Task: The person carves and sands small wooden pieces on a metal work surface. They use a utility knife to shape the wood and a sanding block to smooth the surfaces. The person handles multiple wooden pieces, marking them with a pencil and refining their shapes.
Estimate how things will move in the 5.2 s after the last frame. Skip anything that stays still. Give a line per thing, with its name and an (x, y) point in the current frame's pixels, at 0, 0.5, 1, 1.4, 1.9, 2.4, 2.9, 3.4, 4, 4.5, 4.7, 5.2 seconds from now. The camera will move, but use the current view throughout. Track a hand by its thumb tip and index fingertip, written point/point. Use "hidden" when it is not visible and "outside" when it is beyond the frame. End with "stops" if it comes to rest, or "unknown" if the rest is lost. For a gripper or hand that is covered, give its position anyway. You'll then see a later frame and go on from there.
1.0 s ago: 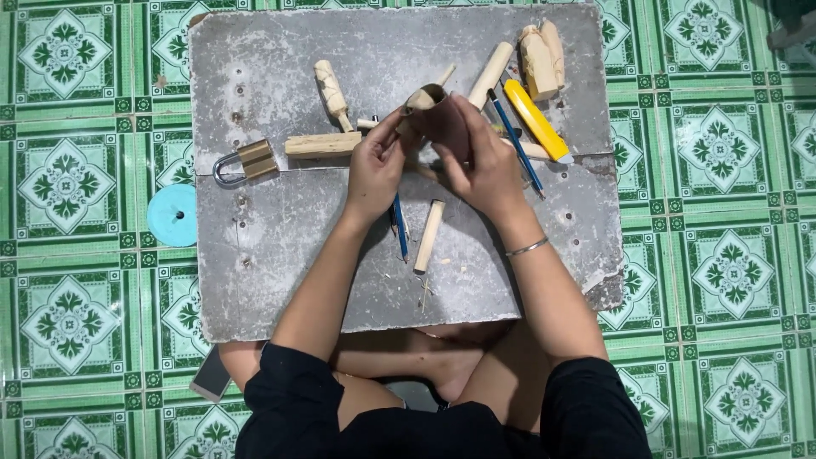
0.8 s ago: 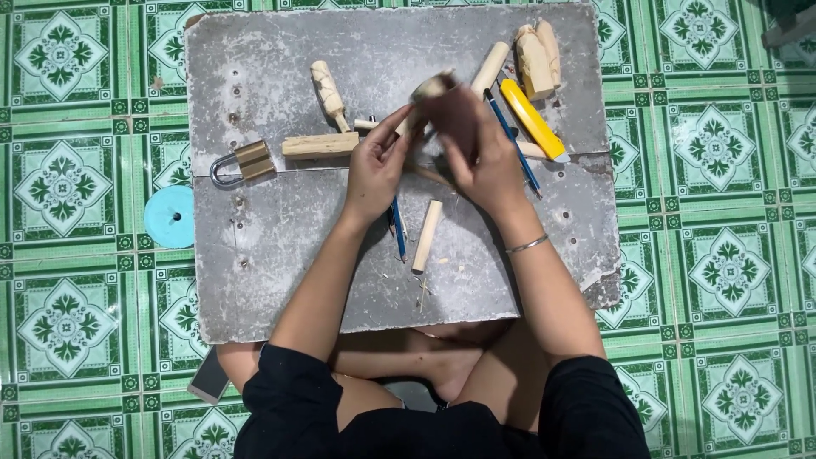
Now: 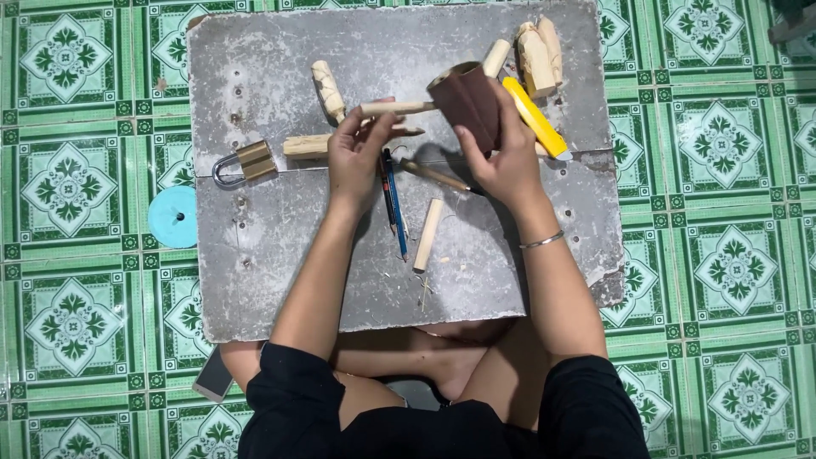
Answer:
thin pale wooden stick: (396, 108) (396, 117) (400, 126) (404, 123) (403, 118) (404, 124) (408, 122) (401, 117) (405, 118) (405, 120) (406, 115) (410, 122)
wood block wrapped in brown sandpaper: (468, 105) (447, 124) (455, 115) (447, 118) (435, 127) (443, 120) (501, 85) (423, 141) (479, 97) (453, 112) (429, 133) (452, 116)
left hand: (391, 117)/(391, 111) (381, 117)/(400, 97) (372, 116)/(414, 110) (391, 124)/(409, 114) (388, 121)/(409, 113) (392, 120)/(411, 113) (395, 123)/(415, 116) (369, 109)/(411, 99) (389, 129)/(412, 109) (391, 127)/(412, 104) (384, 127)/(408, 104) (398, 128)/(416, 102)
right hand: (460, 130)/(486, 81) (440, 154)/(459, 98) (448, 142)/(473, 90) (441, 147)/(466, 97) (431, 157)/(446, 110) (440, 145)/(459, 101) (485, 111)/(526, 69) (423, 168)/(429, 122) (468, 124)/(508, 79) (447, 138)/(471, 87) (434, 162)/(444, 112) (448, 148)/(468, 103)

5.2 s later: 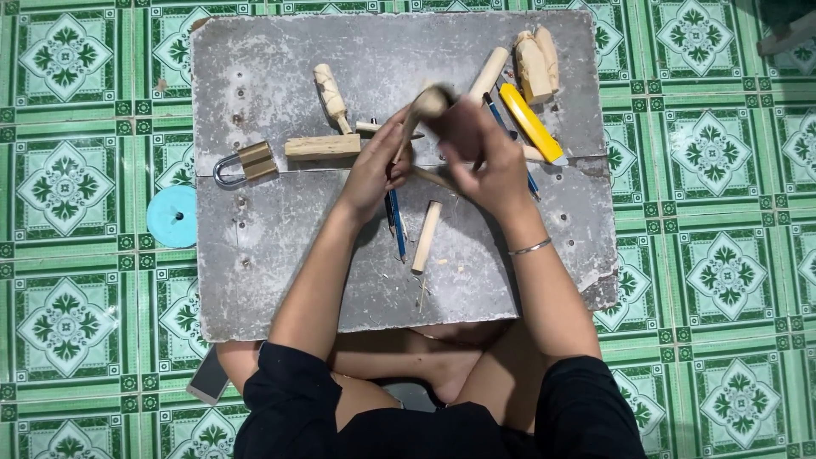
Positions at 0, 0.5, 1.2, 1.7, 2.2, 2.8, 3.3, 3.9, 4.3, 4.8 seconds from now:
thin pale wooden stick: (409, 125) (405, 117) (405, 125) (413, 113) (415, 130) (483, 285) (480, 267) (412, 110) stops
wood block wrapped in brown sandpaper: (451, 120) (443, 128) (443, 122) (430, 138) (498, 94) (518, 92) (516, 93) (422, 150) (432, 135) (428, 138)
left hand: (398, 130)/(415, 106) (390, 126)/(405, 96) (393, 129)/(416, 107) (388, 132)/(410, 114) (393, 134)/(424, 121) (457, 292)/(517, 284) (452, 275)/(487, 271) (389, 124)/(409, 107) stops
right hand: (446, 151)/(467, 107) (438, 154)/(453, 110) (439, 154)/(462, 107) (438, 163)/(446, 121) (481, 120)/(529, 83) (496, 119)/(554, 81) (494, 122)/(552, 85) (418, 179)/(429, 131) (433, 159)/(440, 120) (427, 163)/(439, 120)

